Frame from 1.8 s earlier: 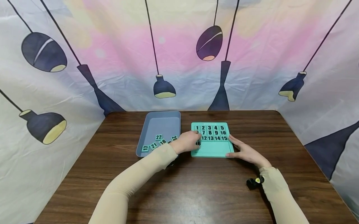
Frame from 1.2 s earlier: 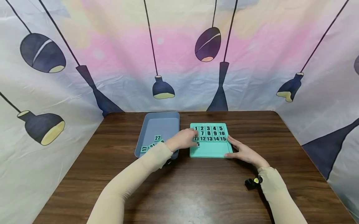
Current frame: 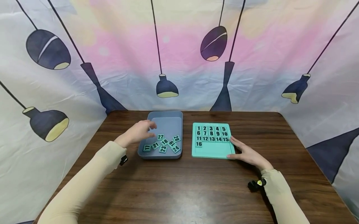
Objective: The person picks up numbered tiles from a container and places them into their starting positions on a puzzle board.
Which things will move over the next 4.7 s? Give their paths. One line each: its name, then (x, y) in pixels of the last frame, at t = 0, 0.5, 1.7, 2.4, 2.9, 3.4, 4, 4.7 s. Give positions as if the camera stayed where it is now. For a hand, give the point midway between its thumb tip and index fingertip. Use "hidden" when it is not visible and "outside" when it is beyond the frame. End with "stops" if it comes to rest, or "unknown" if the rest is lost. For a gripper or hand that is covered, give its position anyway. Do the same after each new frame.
teal number tile 17: (147, 148) (147, 148) (157, 139) (155, 136) (168, 124) (197, 123) (207, 138) (206, 144)
left hand: (151, 132) (145, 144) (155, 141) (152, 138) (165, 125) (193, 124) (205, 140) (203, 145)

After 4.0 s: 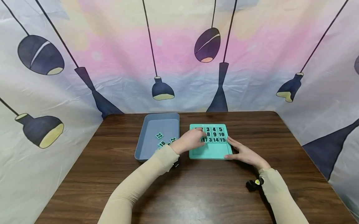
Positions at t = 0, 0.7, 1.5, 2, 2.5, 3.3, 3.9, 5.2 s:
teal number tile 18: (162, 144) (162, 144) (162, 144) (162, 144) (162, 144) (162, 144) (162, 142) (208, 126)
left hand: (202, 141) (200, 146) (194, 141) (176, 124) (161, 132) (158, 147) (157, 146) (204, 128)

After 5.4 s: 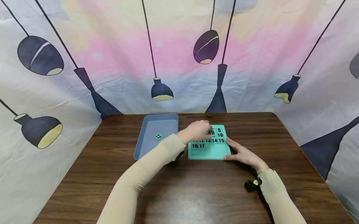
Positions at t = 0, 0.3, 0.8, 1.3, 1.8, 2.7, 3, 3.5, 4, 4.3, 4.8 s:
teal number tile 18: (211, 133) (211, 141) (209, 146) stops
left hand: (208, 134) (208, 143) (205, 148) (205, 148) (200, 142) (164, 132) (159, 139) (164, 147) (165, 147) (162, 145) (158, 141)

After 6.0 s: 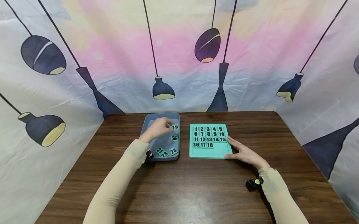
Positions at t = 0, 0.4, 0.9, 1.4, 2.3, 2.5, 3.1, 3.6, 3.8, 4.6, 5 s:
teal number tile 19: (175, 127) (193, 126) (211, 132) (218, 142) (217, 145) stops
left hand: (171, 128) (189, 127) (206, 133) (215, 143) (215, 147) (215, 147) (214, 148) (214, 143) (213, 132) (182, 115) (171, 121)

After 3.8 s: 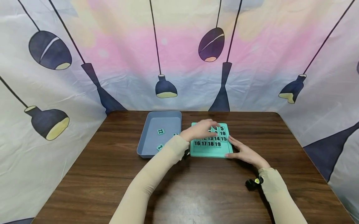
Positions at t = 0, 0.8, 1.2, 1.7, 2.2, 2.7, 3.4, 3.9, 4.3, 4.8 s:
teal number tile 20: (176, 135) (176, 135) (176, 135) (176, 135) (176, 136) (175, 135) (174, 133) (173, 131) (176, 124) (190, 118)
left hand: (214, 131) (184, 113) (173, 119) (172, 132) (171, 138) (171, 136) (169, 134) (168, 132) (171, 125) (185, 119)

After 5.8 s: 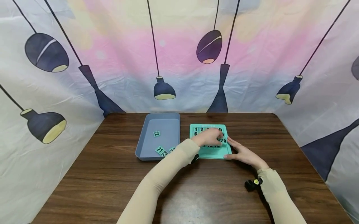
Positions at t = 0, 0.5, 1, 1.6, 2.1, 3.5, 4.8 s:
teal number tile 21: (160, 150) (160, 150) (160, 150) (160, 150) (160, 150) (160, 149) (159, 142)
left hand: (219, 142) (219, 148) (219, 146) (219, 146) (210, 141) (159, 152) (154, 143)

